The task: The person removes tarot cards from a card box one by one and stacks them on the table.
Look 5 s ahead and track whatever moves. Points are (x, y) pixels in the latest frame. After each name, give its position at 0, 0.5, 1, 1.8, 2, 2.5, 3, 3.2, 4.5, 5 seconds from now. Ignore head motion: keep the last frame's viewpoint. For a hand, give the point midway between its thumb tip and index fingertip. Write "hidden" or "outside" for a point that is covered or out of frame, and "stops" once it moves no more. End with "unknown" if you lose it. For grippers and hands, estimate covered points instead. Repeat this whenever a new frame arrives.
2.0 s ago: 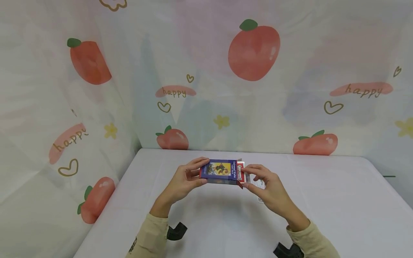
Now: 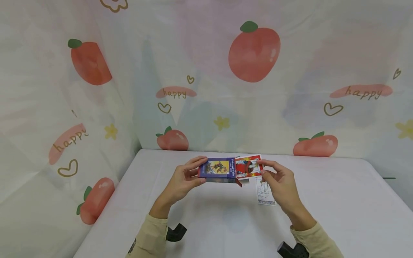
red Emperor tarot card: (248, 167) (265, 166) (271, 161) (275, 173) (275, 174) (274, 178) (273, 181) (273, 181) (267, 189) (267, 190)
right hand: (266, 166) (284, 159) (289, 156) (287, 161) (288, 161) (286, 163) (284, 167) (284, 169) (278, 181) (277, 182)

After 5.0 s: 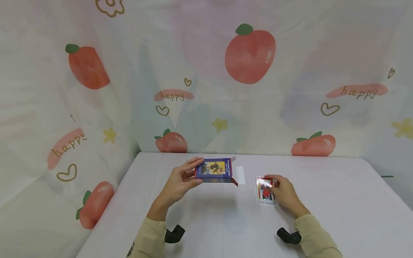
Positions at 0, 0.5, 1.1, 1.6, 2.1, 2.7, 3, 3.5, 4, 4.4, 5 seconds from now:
right hand: (276, 182) (275, 183) (274, 183) (274, 184) (274, 184) (276, 180) (276, 174) (273, 168) (267, 168) (263, 169) (257, 172)

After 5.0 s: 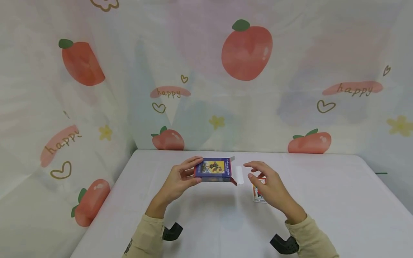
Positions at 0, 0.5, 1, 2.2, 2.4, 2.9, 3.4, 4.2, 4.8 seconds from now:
right hand: (253, 169) (249, 172) (246, 174) (246, 173) (245, 174) (243, 174) (242, 175) (244, 173) (251, 170)

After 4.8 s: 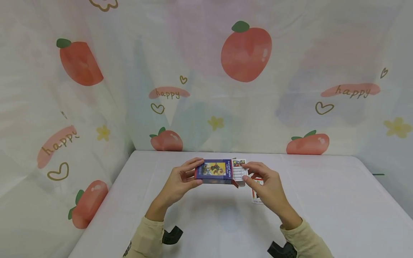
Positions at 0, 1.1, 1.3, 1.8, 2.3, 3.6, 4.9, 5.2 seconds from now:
white and yellow text card: (239, 170) (247, 166) (250, 165) (257, 165) (265, 164) (268, 179) (261, 190) (262, 191)
right hand: (250, 171) (258, 165) (262, 163) (271, 159) (277, 157) (273, 165) (267, 180) (267, 180)

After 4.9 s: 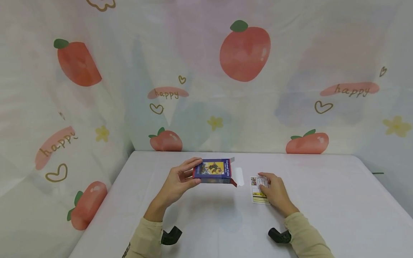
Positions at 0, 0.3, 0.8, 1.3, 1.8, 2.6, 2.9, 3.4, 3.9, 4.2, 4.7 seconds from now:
right hand: (266, 180) (266, 180) (267, 181) (267, 178) (270, 171) (260, 165) (252, 168) (244, 172) (240, 175) stops

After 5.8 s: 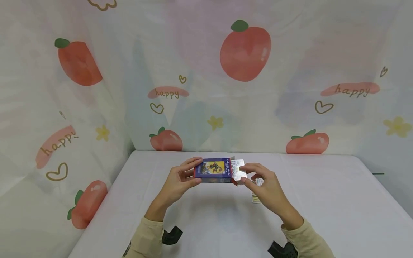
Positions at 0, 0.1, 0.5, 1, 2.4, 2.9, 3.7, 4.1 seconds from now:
tarot card with red-robed figure on white: (238, 170) (238, 169) (240, 168) (242, 167) (255, 160) (258, 160) (263, 169) (262, 173)
right hand: (247, 173) (247, 173) (250, 171) (255, 168) (272, 158) (275, 157) (274, 159) (273, 164)

